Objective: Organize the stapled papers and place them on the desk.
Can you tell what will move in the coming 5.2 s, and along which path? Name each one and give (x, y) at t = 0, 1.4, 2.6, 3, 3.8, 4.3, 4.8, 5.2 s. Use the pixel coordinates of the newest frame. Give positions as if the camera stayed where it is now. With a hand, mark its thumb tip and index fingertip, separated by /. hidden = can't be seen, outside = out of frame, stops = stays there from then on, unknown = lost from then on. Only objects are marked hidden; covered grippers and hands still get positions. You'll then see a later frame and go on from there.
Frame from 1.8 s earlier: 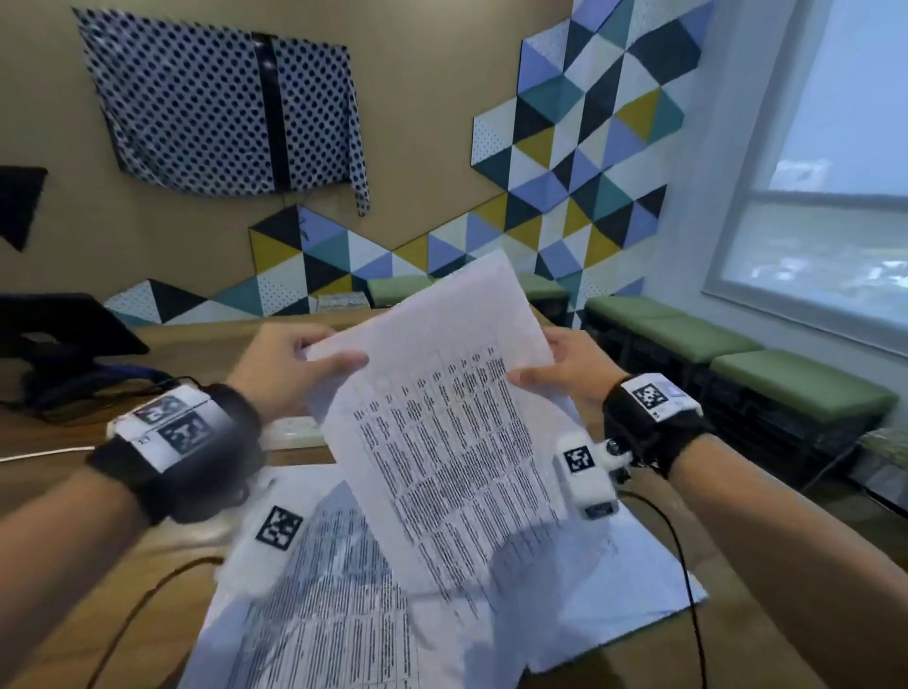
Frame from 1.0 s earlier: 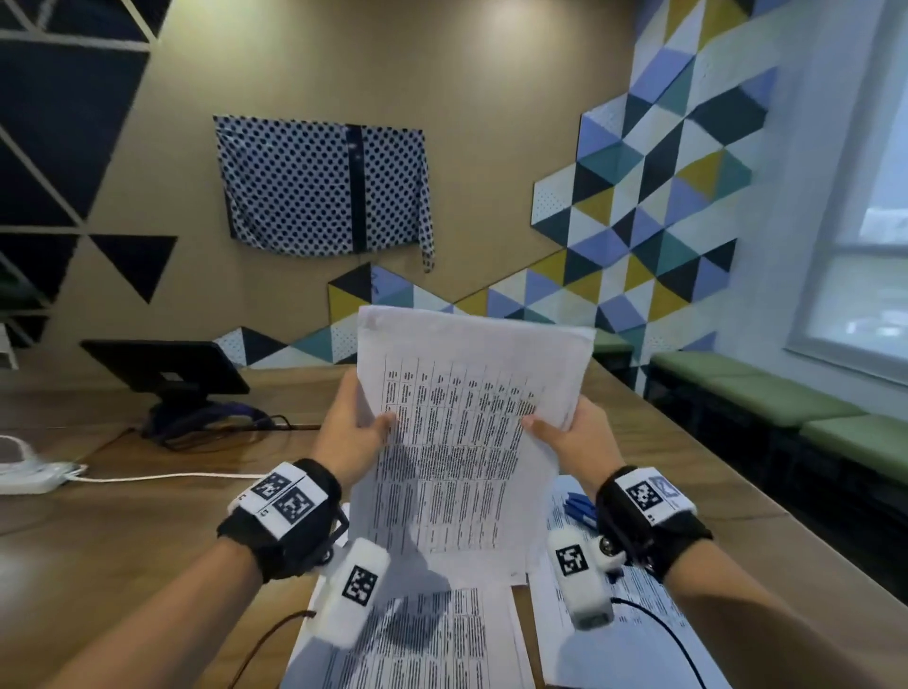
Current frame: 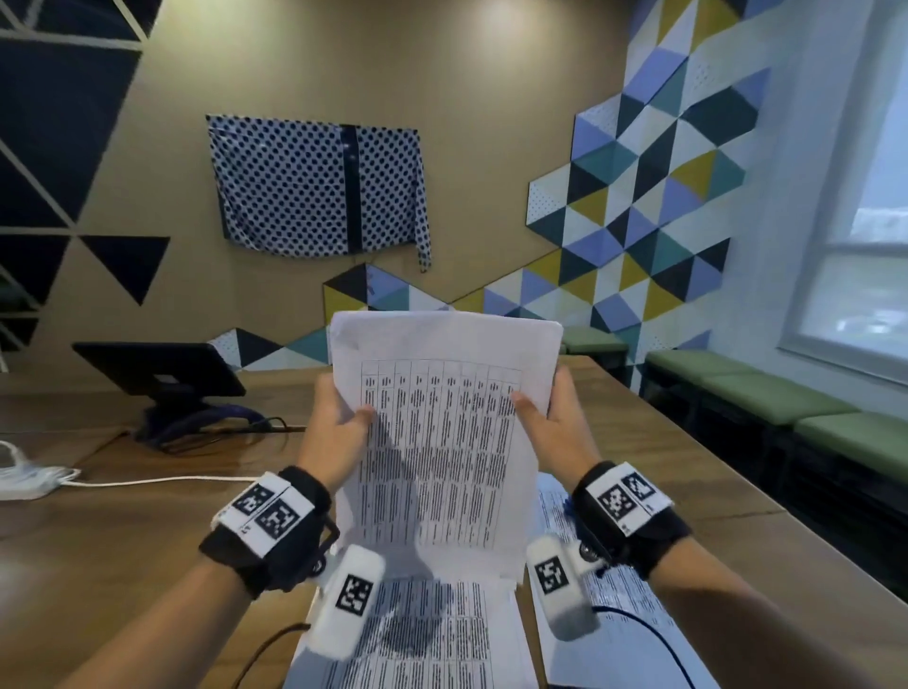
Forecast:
blue stapler: hidden (596, 516) (521, 369) (477, 354) (483, 352) (599, 474) (613, 560) (613, 560)
set of printed sheets: (437, 452) (463, 573) (473, 554) (494, 595) (495, 595) (460, 560) (461, 558) (411, 601)
left hand: (370, 402)/(362, 367) (400, 518)/(404, 501) (408, 503)/(422, 480) (429, 503)/(447, 479) (427, 502)/(444, 477) (390, 505)/(403, 482) (388, 503)/(403, 480) (353, 520)/(343, 520)
right hand: (513, 388)/(524, 368) (589, 501)/(601, 484) (493, 358)/(509, 348) (446, 328)/(464, 352) (477, 308)/(471, 318) (579, 482)/(603, 459) (567, 479)/(573, 490) (501, 574)/(505, 503)

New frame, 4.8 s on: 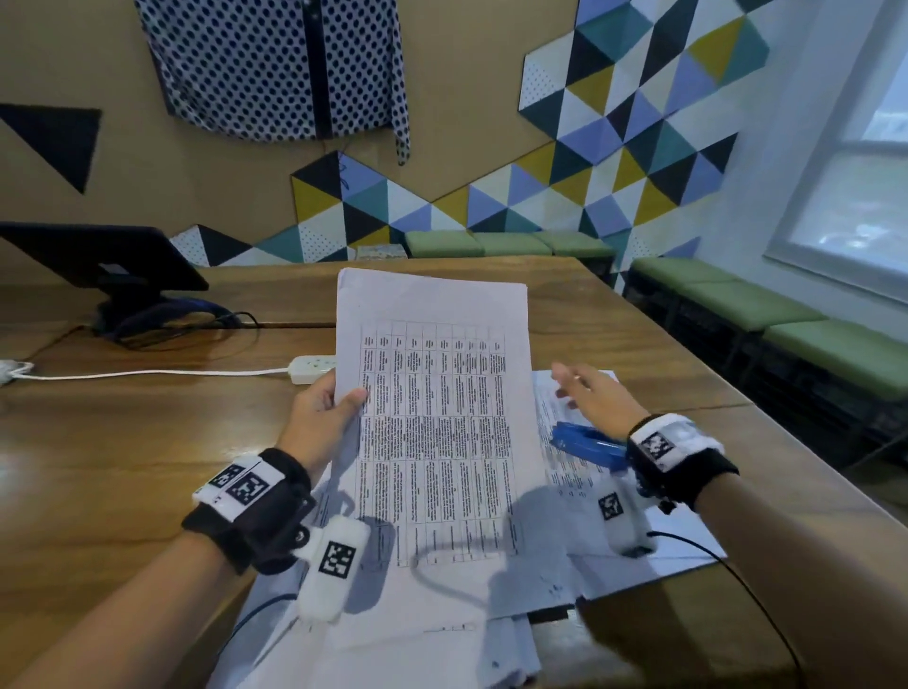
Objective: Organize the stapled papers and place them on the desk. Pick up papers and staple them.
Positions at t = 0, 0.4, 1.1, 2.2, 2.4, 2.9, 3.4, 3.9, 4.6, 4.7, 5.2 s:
blue stapler: (590, 446) (590, 446) (590, 446) (592, 415) (614, 405) (544, 455) (476, 498) (458, 500) (430, 505) (435, 502) (443, 496)
set of printed sheets: (437, 443) (379, 493) (376, 549) (367, 552) stops
set of printed sheets: (603, 483) (603, 483) (603, 483) (597, 440) (596, 430) (590, 551) (532, 574) (532, 544) (522, 545) stops
left hand: (361, 392)/(376, 368) (325, 409)/(316, 409) (352, 466)/(341, 430) (517, 378)/(523, 379) (529, 363)/(536, 337) (432, 461)/(441, 461) (421, 517)/(415, 478) (423, 568)/(438, 478) (441, 549)/(435, 467) stops
right hand: (548, 370)/(552, 381) (477, 458)/(484, 393) (484, 476)/(483, 457) (591, 439)/(585, 410) (605, 405)/(597, 394) (524, 458)/(526, 451) (474, 513)/(478, 499) (453, 521)/(446, 501) (440, 527)/(432, 501) (445, 524)/(439, 502) (455, 516)/(455, 493)

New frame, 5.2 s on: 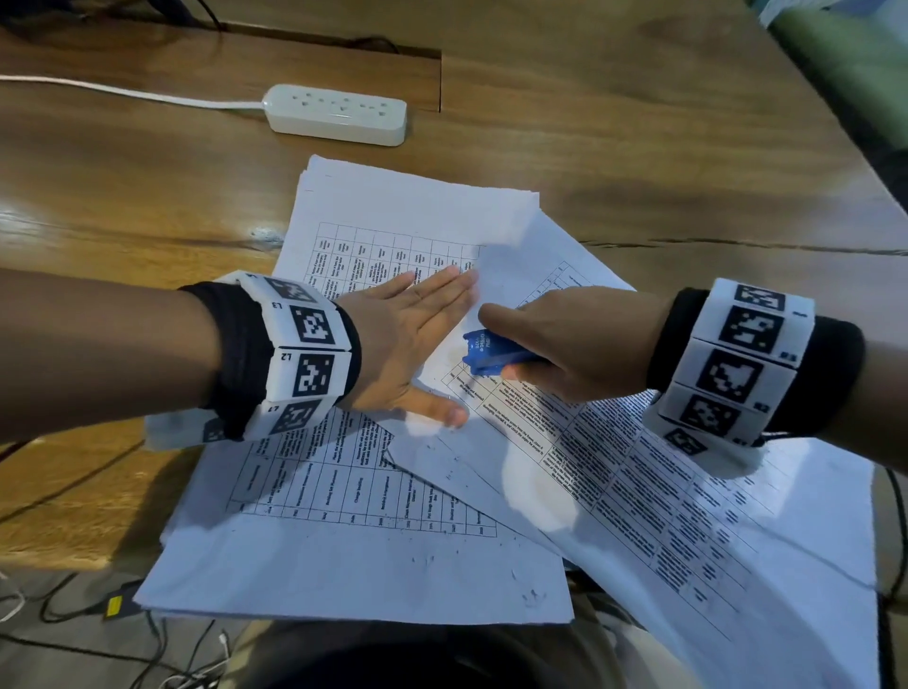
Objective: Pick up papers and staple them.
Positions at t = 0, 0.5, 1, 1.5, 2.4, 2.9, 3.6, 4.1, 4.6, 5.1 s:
blue stapler: (498, 352) (495, 354) (552, 357) (513, 349) (502, 353) (500, 353) (492, 358) (493, 357) (487, 359) (482, 364)
left hand: (477, 411)/(474, 283) (475, 407)/(473, 282) (473, 393)/(449, 318) (484, 404)/(475, 368) (468, 398)/(464, 369) (459, 387)/(467, 361) (453, 414)/(470, 296) (460, 409)/(469, 292) (468, 417)/(475, 292) (477, 422)/(476, 286)
right hand: (498, 359)/(504, 332) (492, 368)/(501, 343) (542, 380)/(556, 350) (506, 373)/(519, 339) (498, 375)/(504, 340) (497, 375)/(496, 337) (488, 371)/(495, 337) (488, 369)/(489, 338) (484, 371)/(480, 333) (477, 374)/(497, 346)

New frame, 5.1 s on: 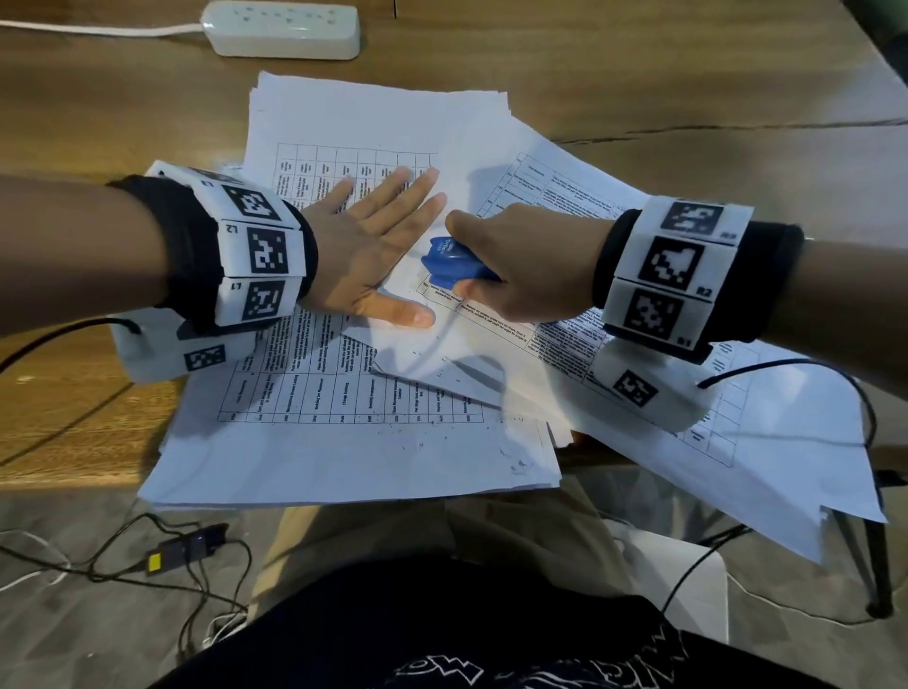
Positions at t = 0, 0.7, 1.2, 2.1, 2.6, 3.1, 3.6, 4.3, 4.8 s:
blue stapler: (457, 264) (447, 261) (435, 265) (455, 265) (472, 289) (462, 285) (459, 294) (455, 297) (449, 301)
left hand: (449, 307)/(444, 186) (447, 305)/(440, 188) (447, 312)/(436, 190) (456, 312)/(439, 193) (435, 332)/(441, 211) (437, 335)/(442, 210) (448, 335)/(443, 209) (435, 328)/(442, 210) (443, 332)/(445, 216)
right hand: (453, 276)/(470, 244) (449, 273)/(457, 242) (466, 272)/(449, 227) (457, 276)/(458, 239) (465, 310)/(477, 279) (459, 303)/(466, 270) (452, 309)/(454, 280) (449, 305)/(443, 273) (444, 310)/(427, 269)

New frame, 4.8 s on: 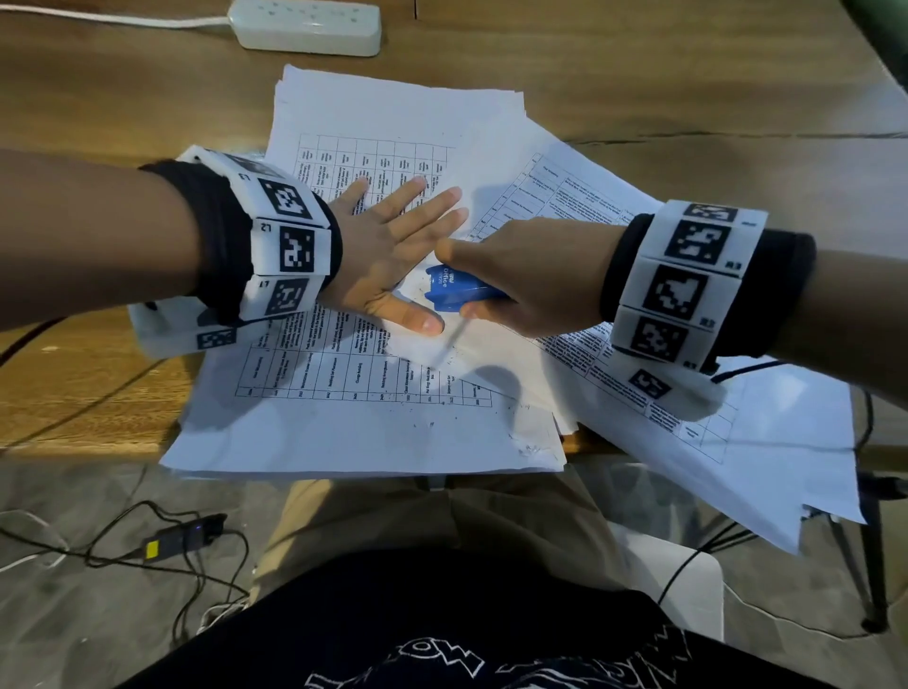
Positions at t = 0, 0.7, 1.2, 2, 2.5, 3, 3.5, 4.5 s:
blue stapler: (463, 288) (447, 294) (455, 292) (490, 226) (526, 196) (542, 184) (579, 176) (579, 176)
set of printed sheets: (613, 338) (620, 325) (613, 328) (608, 319) (607, 310) (612, 315) (631, 341) (616, 339)
left hand: (458, 316)/(460, 209) (462, 314)/(460, 198) (458, 315)/(459, 198) (455, 304)/(407, 214) (434, 230)/(445, 197) (426, 209)/(402, 209) (421, 297)/(401, 240) (425, 299)/(404, 242)
right hand: (458, 298)/(441, 259) (479, 305)/(458, 272) (437, 301)/(470, 286) (482, 242)/(490, 228) (514, 211)/(538, 201) (538, 195)/(545, 160) (437, 245)/(435, 231) (431, 249)/(427, 250)

